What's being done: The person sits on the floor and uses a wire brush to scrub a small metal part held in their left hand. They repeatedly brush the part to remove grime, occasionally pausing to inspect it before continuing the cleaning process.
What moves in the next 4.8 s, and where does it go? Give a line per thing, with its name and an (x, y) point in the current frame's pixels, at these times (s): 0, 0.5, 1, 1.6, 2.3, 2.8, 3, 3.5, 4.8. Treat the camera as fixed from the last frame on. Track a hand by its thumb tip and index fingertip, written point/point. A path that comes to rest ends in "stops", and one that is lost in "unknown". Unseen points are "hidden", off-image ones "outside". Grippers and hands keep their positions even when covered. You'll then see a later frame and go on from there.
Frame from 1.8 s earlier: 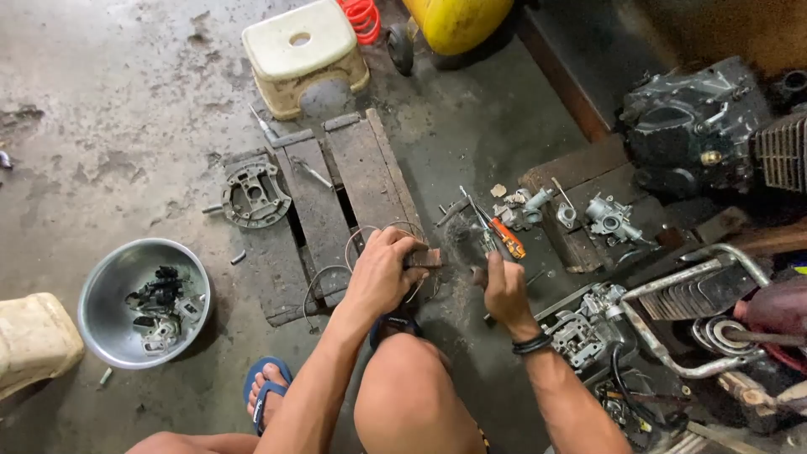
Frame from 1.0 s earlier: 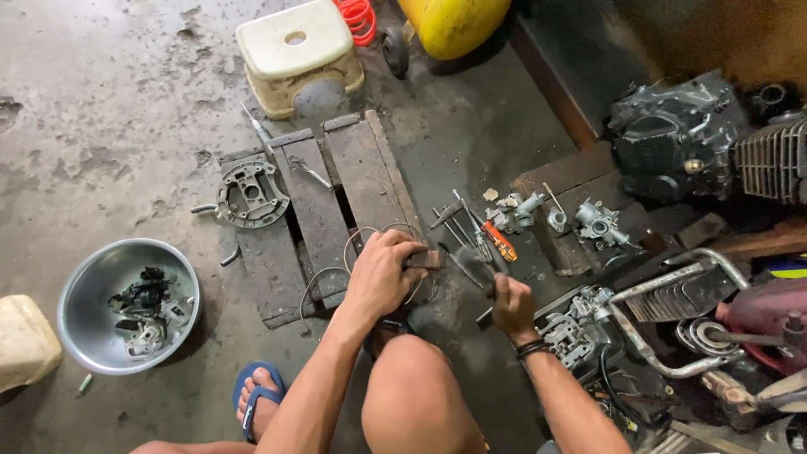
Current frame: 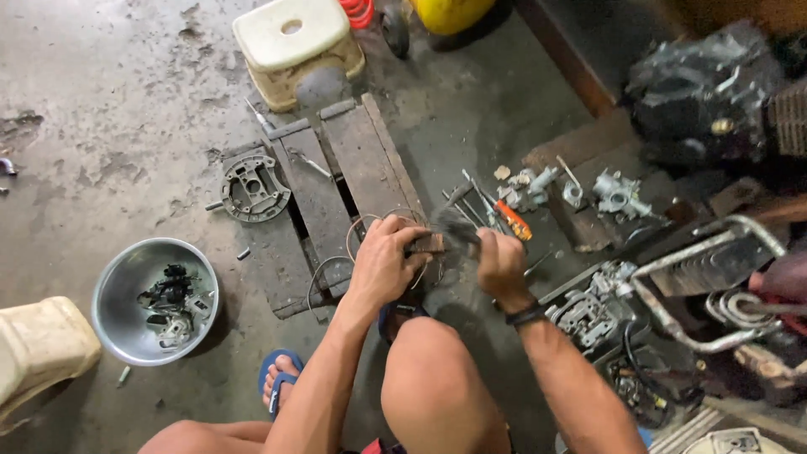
wire brush: (462, 235) (438, 231) (553, 200) (494, 181) (489, 239) (464, 245) (453, 248) (462, 249) (437, 236)
small metal coil with wires: (425, 243) (424, 245) (424, 242) (401, 202) (413, 235) (420, 238) stops
left hand: (429, 262)/(427, 237) (428, 262)/(424, 237) (428, 258)/(427, 231) (401, 219)/(395, 190) (413, 243)/(419, 219) (407, 242)/(418, 222) (412, 246)/(415, 238) (419, 251)/(417, 241) (419, 247)/(411, 243)
right hand: (474, 239)/(480, 231) (469, 231)/(468, 253) (577, 210)/(582, 240) (522, 197)/(491, 229) (513, 247)/(489, 277) (490, 252)/(477, 286) (482, 259)/(467, 291) (478, 260)/(470, 274) (461, 249)/(461, 249)

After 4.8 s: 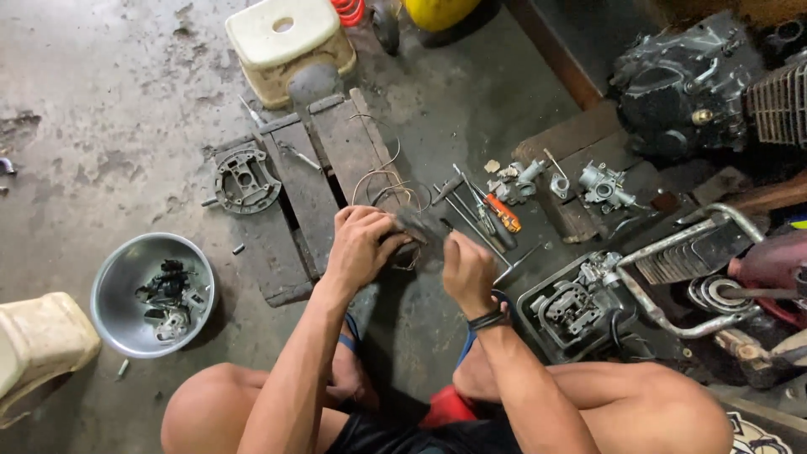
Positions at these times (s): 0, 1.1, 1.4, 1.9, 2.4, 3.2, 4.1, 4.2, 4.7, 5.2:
wire brush: (426, 228) (459, 251) (445, 247) (460, 251) (463, 248) (449, 259) (449, 257) (457, 238) (456, 237) (449, 234)
right hand: (449, 240)/(450, 241) (479, 275)/(480, 279) (458, 262)/(458, 254) (481, 268)/(480, 278) (483, 267)/(480, 276) (467, 270)/(466, 283) (473, 270)/(467, 283) (459, 255)/(472, 249) (459, 251)/(471, 240) (469, 240)/(448, 251)

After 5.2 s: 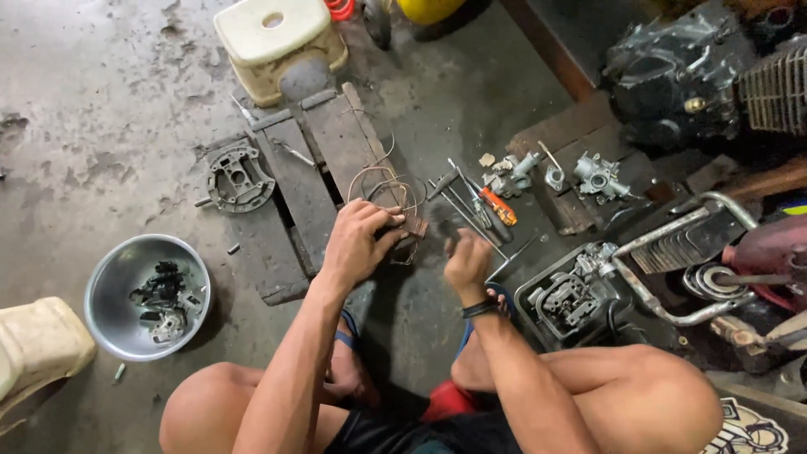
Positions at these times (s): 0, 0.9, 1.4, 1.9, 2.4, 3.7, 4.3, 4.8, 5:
wire brush: (448, 230) (466, 231) (452, 223) (439, 217) (440, 223) (485, 239) (470, 245) stops
small metal coil with wires: (414, 227) (415, 229) (414, 224) (412, 228) (411, 227) (412, 227) (378, 264) (382, 264) (384, 266)
left hand: (407, 233)/(398, 227) (407, 235)/(401, 227) (406, 233)/(400, 224) (406, 234)/(401, 226) (407, 236)/(401, 227) (404, 241)/(408, 213) (388, 267)/(377, 266) (375, 273)/(373, 272) (369, 275)/(371, 274)
right hand: (468, 235)/(447, 246) (471, 242)/(476, 237) (473, 237)/(445, 247) (450, 237)/(451, 229) (459, 237)/(457, 229) (495, 259)/(472, 281) (481, 263)/(465, 287) stops

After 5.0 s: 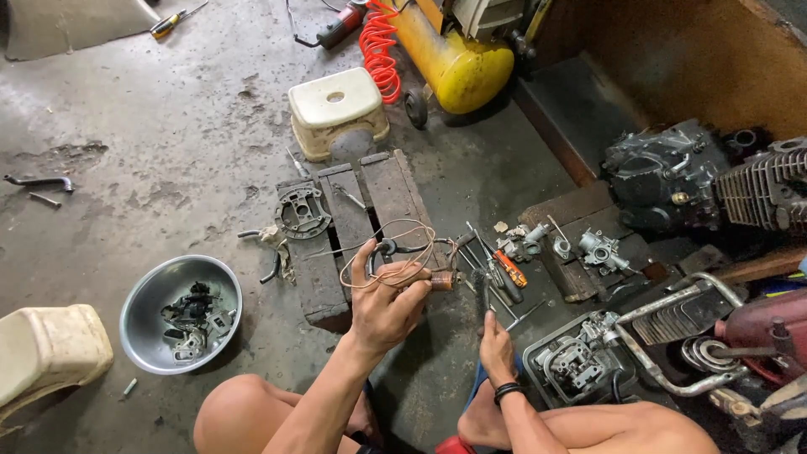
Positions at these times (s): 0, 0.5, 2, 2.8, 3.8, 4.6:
wire brush: (482, 296) (480, 298) (487, 284) (510, 279) (477, 286) (469, 269)
left hand: (425, 286)/(426, 286) (408, 282)/(421, 302) (426, 281)/(430, 288) (421, 286)/(423, 251) (435, 272)/(440, 265) (431, 272)/(432, 263)
right hand: (492, 312)/(477, 335) (490, 314)/(476, 330) (509, 298)/(491, 318) (525, 302)/(502, 323) (495, 298)/(479, 321) (485, 281)/(474, 293)

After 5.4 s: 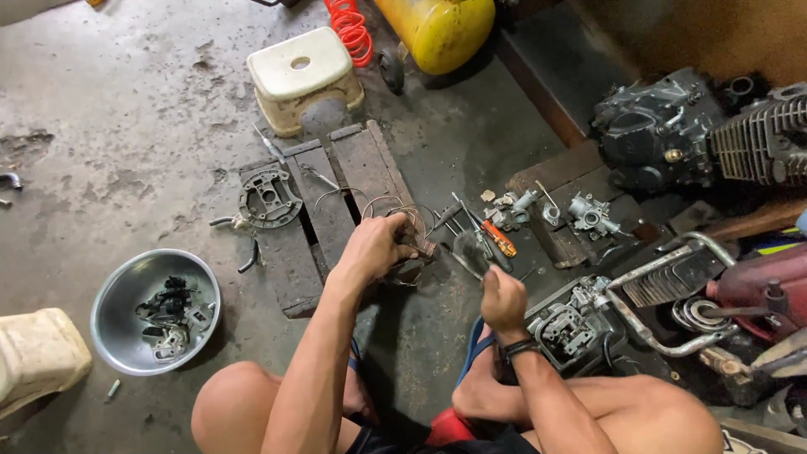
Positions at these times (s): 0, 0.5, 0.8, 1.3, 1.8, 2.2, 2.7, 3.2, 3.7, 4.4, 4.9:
wire brush: (475, 257) (467, 252) (459, 270) (462, 262) (460, 251) (462, 259) (468, 261) (456, 241) (454, 242) (462, 273) (463, 270)
right hand: (492, 269)/(489, 288) (483, 266)/(479, 283) (479, 286)/(483, 303) (477, 275)/(488, 295) (476, 265)/(479, 285) (476, 273)/(488, 293) (482, 272)/(482, 291) (475, 255)/(473, 274) (475, 255)/(468, 276) (475, 286)/(481, 307) (479, 283)/(478, 296)

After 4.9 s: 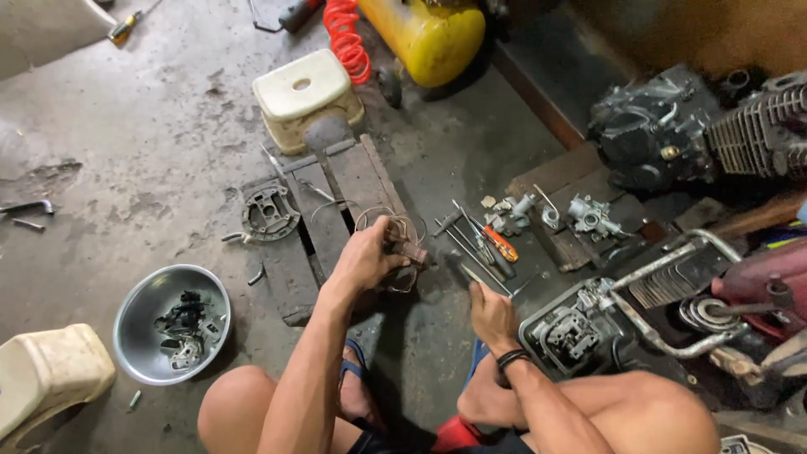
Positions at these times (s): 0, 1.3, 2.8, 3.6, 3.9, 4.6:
wire brush: (459, 274) (454, 278) (438, 256) (442, 267) (450, 297) (443, 252)
left hand: (405, 265)/(395, 235) (404, 266)/(392, 238) (407, 266)/(392, 240) (408, 266)/(395, 239) (403, 264)/(388, 241) (409, 264)/(405, 249)
right hand: (474, 287)/(476, 300) (469, 291)/(469, 308) (455, 270)/(451, 281) (458, 279)/(454, 275) (458, 315)/(454, 327) (452, 276)/(433, 287)

